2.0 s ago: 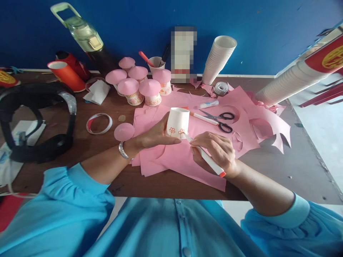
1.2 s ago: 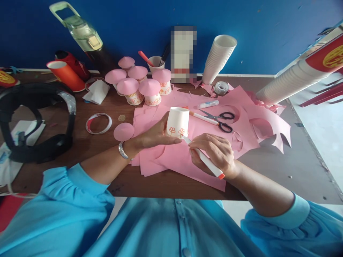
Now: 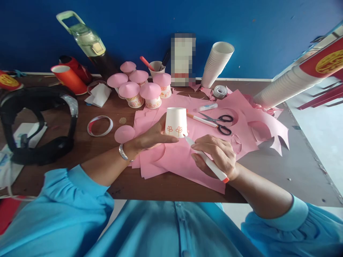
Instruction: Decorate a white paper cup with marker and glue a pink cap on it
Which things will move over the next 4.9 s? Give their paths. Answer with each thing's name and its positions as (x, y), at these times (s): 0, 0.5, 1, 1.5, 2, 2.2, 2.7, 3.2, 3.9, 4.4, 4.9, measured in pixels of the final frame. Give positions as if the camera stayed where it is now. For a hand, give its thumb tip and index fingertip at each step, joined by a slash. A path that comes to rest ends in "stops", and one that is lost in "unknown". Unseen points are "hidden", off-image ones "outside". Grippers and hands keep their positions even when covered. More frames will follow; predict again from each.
white marker with orange end: (207, 159) (207, 155) (208, 144) (204, 129) (204, 127) (203, 127) (214, 141) (205, 155) (206, 152) (209, 155) (205, 154)
right hand: (193, 152)/(192, 149) (194, 152)/(190, 142) (197, 145)/(191, 137) (186, 140)/(188, 122) (187, 139)/(193, 117) (186, 140)/(192, 117) (203, 142)/(199, 127) (193, 149)/(191, 145) (194, 146)/(192, 144) (196, 147)/(192, 145) (192, 147)/(188, 143)

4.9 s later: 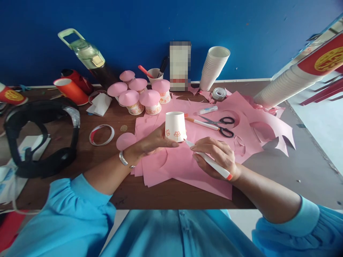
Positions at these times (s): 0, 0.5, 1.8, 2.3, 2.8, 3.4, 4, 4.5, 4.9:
white marker with orange end: (208, 160) (208, 160) (206, 158) (208, 159) (206, 165) (204, 163) (206, 163) (206, 166) (204, 165)
left hand: (183, 148)/(189, 134) (182, 150)/(190, 134) (182, 150)/(187, 139) (183, 149)/(186, 136) (188, 151)/(180, 135) (188, 153)/(181, 134) (183, 151)/(186, 132) (188, 152)/(181, 134) (189, 152)/(181, 132)
right hand: (195, 152)/(190, 150) (195, 151)/(192, 153) (193, 151)/(191, 152) (195, 151)/(193, 153) (193, 156)/(190, 156) stops

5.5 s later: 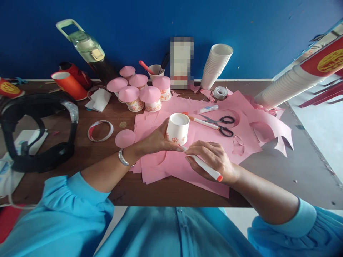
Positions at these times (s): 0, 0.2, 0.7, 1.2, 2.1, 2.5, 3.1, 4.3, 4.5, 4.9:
left hand: (185, 151)/(182, 131) (182, 144)/(184, 131) (182, 134)/(184, 131) (181, 137)/(182, 129) (180, 148)/(184, 130) (181, 148)/(183, 133) (179, 148)/(186, 131) (183, 149)/(182, 131) (183, 149)/(182, 132) (181, 146)/(182, 134)

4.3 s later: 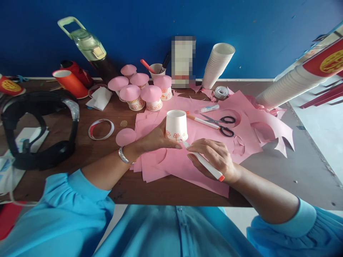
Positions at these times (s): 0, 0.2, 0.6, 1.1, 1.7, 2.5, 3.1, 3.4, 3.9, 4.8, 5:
left hand: (183, 148)/(183, 130) (184, 149)/(183, 131) (181, 145)/(183, 134) (180, 146)/(181, 134) (181, 149)/(179, 134) (182, 148)/(185, 135) (181, 149)/(181, 132) (181, 149)/(181, 132) (183, 150)/(183, 131) (179, 140)/(184, 120) (180, 140)/(184, 119)

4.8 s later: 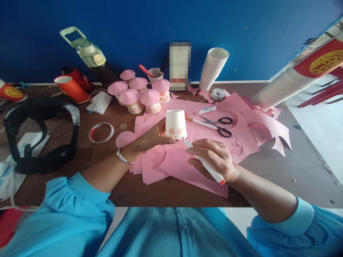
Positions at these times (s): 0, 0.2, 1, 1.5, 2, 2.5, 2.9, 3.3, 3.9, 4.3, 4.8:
left hand: (177, 142)/(182, 122) (178, 142)/(182, 121) (181, 147)/(182, 128) (179, 148)/(181, 132) stops

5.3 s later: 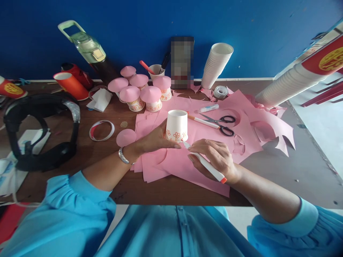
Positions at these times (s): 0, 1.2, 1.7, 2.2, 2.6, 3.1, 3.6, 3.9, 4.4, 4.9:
white marker with orange end: (204, 162) (205, 163) (212, 160) (212, 160) (211, 159) (211, 160) (207, 160) stops
left hand: (184, 148)/(185, 131) (184, 149)/(186, 130) (180, 138)/(186, 121) (180, 139)/(187, 127) (180, 140)/(187, 128) (180, 138)/(187, 129) (184, 144)/(188, 138) (183, 149)/(186, 135) stops
right hand: (190, 153)/(189, 152) (191, 153)/(190, 155) (197, 149)/(195, 149) (197, 149)/(195, 150) (196, 148)/(194, 149) (196, 150)/(193, 150) (192, 155)/(190, 151) (192, 156)/(190, 154) (193, 154)/(190, 155) (193, 152)/(191, 154)

